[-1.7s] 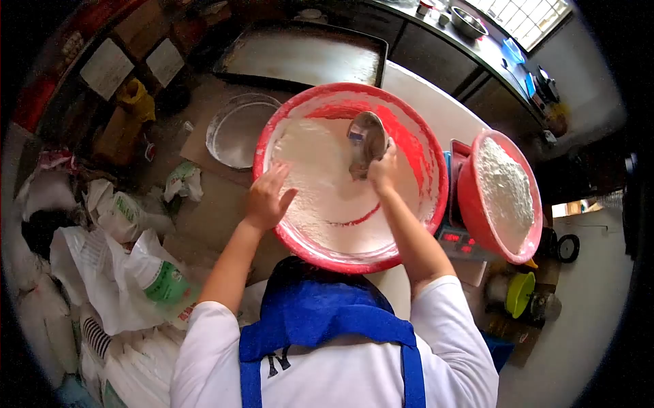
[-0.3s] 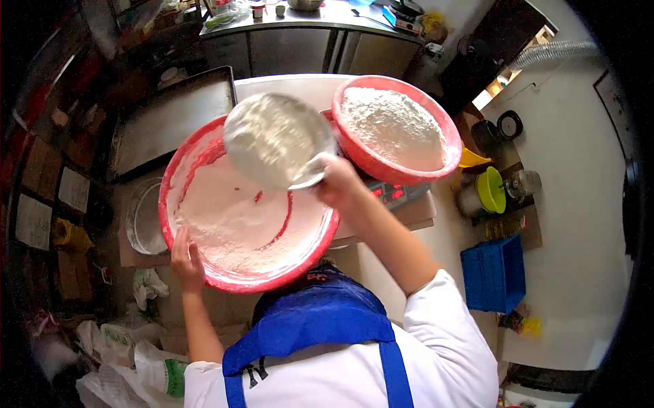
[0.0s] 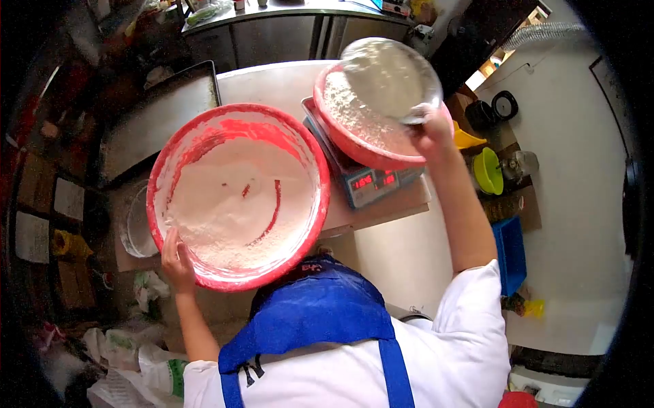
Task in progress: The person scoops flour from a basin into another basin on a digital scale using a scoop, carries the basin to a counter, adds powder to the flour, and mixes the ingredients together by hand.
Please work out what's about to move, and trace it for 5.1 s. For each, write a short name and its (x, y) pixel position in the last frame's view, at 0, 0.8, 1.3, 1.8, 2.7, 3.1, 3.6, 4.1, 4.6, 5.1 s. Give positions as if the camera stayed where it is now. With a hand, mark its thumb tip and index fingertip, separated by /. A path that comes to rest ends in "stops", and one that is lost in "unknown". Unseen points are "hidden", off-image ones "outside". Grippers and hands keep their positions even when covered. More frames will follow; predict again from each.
large red plastic basin: (239, 197) (236, 198) (238, 198) (236, 198) (233, 198) (232, 204) (197, 224) (184, 226) (193, 237) (256, 286)
small steel scoop bowl: (391, 81) (429, 93) (459, 98) (461, 107) (459, 106) (439, 91) (264, 171) (222, 192) (275, 179) (314, 195)
right hand: (413, 105)/(406, 97) (449, 107)/(449, 97) (473, 115)/(469, 113) (473, 122)/(469, 114) (471, 127)/(467, 123) (450, 112)/(440, 102) (274, 185)/(271, 170) (230, 200)/(213, 186) (280, 192)/(288, 178) (315, 202)/(307, 181)

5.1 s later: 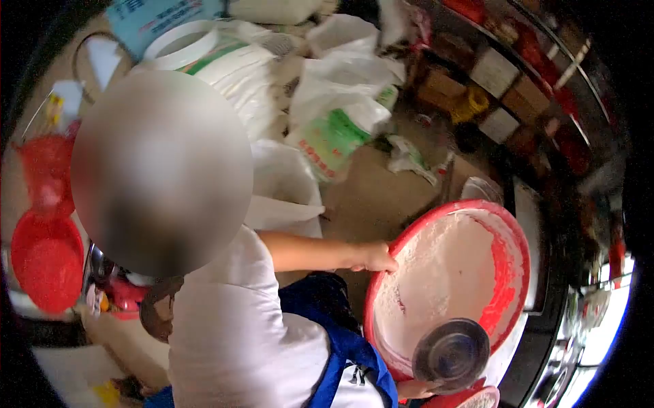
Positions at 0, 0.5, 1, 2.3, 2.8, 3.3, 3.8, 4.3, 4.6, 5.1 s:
large red plastic basin: (448, 289) (304, 205) (183, 239) (77, 122) (126, 49) (150, 43) (201, 31) stops
small steel scoop bowl: (451, 355) (356, 255) (190, 208) (126, 85) (126, 85) hidden hidden hidden hidden hidden
white round sieve: (182, 45) (182, 45) (182, 45) (181, 29) outside (157, 39) hidden hidden hidden hidden
left hand: (393, 272)/(391, 270) (208, 277)/(215, 264) (164, 318)/(166, 306) (59, 196)/(63, 193) (93, 81)/(94, 82) (114, 55)/(119, 56) (153, 51)/(165, 54) (237, 114)/(249, 113) (356, 358)/(378, 347) (438, 400)/(436, 401)
right hand: (451, 354)/(461, 354) (390, 282)/(407, 263) (204, 196)/(197, 175) (171, 36)/(183, 25) outside (149, 32)/(152, 21) (216, 113)/(219, 106) (319, 338)/(334, 338) outside outside

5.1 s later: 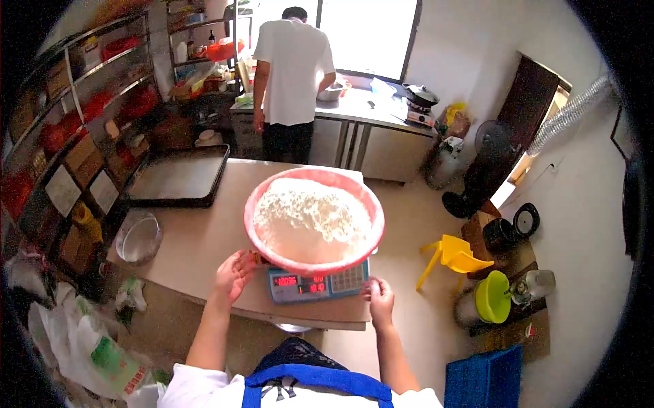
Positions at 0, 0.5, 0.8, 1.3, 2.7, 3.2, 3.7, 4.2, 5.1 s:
pink basin heaped with flour: (314, 220) (309, 219) (309, 220) (318, 236) outside hidden hidden hidden hidden
left hand: (235, 256)/(243, 253) (243, 193)/(253, 195) (250, 187)/(258, 189) (258, 187)/(266, 187) (532, 396)/(525, 397) unknown
right hand: (373, 282)/(369, 279) (379, 222)/(370, 219) (376, 213)/(366, 212) (390, 254)/(382, 249) outside unknown

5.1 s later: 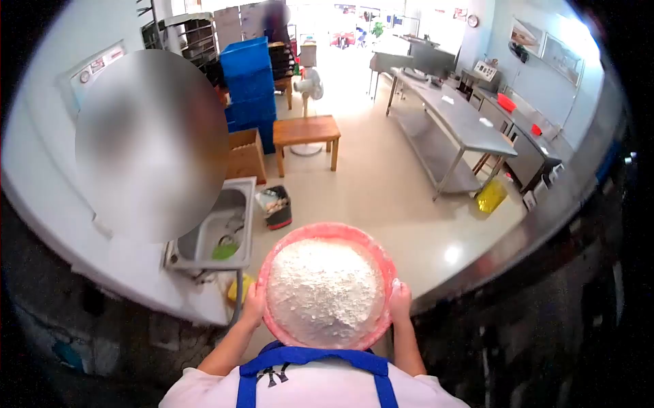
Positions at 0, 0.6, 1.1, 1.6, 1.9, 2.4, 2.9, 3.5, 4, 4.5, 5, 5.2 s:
pink basin heaped with flour: (327, 288) (363, 162) (402, 132) (429, 114) (440, 112) (450, 114) (454, 107) stops
clear shallow plastic tray: (485, 122) (485, 122) (485, 122) (485, 122) (485, 122) (485, 122) (485, 122) (480, 124) (480, 134) (441, 138) (349, 143) (307, 163)
left hand: (260, 282)/(266, 285) (320, 155)/(322, 161) (372, 119)/(373, 124) (406, 102)/(407, 107) (423, 98)/(423, 102) (434, 102)/(432, 106) (431, 102)/(431, 106) (434, 102)/(432, 105) (431, 107)/(431, 113) (387, 196)/(386, 205) (400, 210)/(406, 214) (407, 220)/(410, 222)
right hand: (397, 281)/(391, 287) (410, 171)/(406, 178) (436, 146)/(433, 152) (457, 125)/(455, 129) (464, 123)/(462, 126) (472, 124)/(471, 128) (472, 122)/(470, 125) (479, 126)/(481, 125) (478, 138)/(480, 138) (451, 143)/(452, 142) (361, 140)/(361, 139) (319, 158)/(317, 158)

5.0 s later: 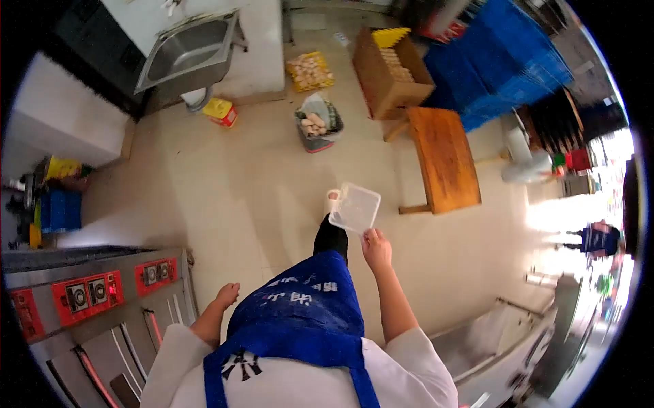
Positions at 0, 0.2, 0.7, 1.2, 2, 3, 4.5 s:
pink basin heaped with flour: outside outside outside outside outside outside (431, 406)
clear shallow plastic tray: (355, 208) (327, 144) (314, 123) (317, 117) (344, 142) (280, 380) outside
left hand: (238, 282)/(237, 291) (222, 287)/(224, 293) (251, 270)/(255, 281) (248, 243)/(249, 252) (230, 118)/(226, 122) (324, 260)/(322, 254) (447, 375)/(451, 365)
right hand: (364, 237)/(367, 236) (340, 159)/(340, 157) (328, 115)/(325, 116) (324, 115)/(324, 114) (332, 146)/(335, 148) (266, 380)/(265, 384) outside

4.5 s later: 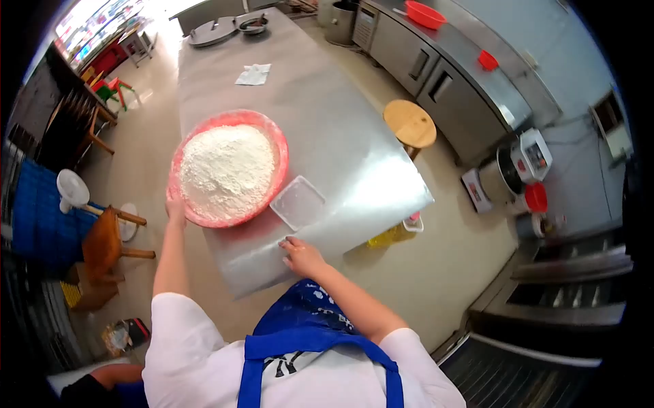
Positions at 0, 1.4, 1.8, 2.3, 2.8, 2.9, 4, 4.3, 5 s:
pink basin heaped with flour: (228, 169) (393, 185) (422, 183) (466, 155) (489, 99) (487, 93) (472, 62) (470, 61) (479, 57)
left hand: (173, 190)/(171, 187) (348, 260)/(342, 250) (378, 253)/(367, 250) (438, 216)/(428, 216) (450, 104)/(447, 105) (448, 90)/(446, 92) (448, 42)/(446, 46) (447, 42)/(442, 41) (456, 51)/(452, 45)
right hand: (291, 256)/(287, 243) (400, 146)/(395, 150) (409, 149)/(404, 154) (456, 139)/(454, 143) (493, 110)/(493, 112) (495, 106)/(495, 109) (493, 125)/(493, 126) (496, 128)/(495, 128) (501, 126)/(500, 127)

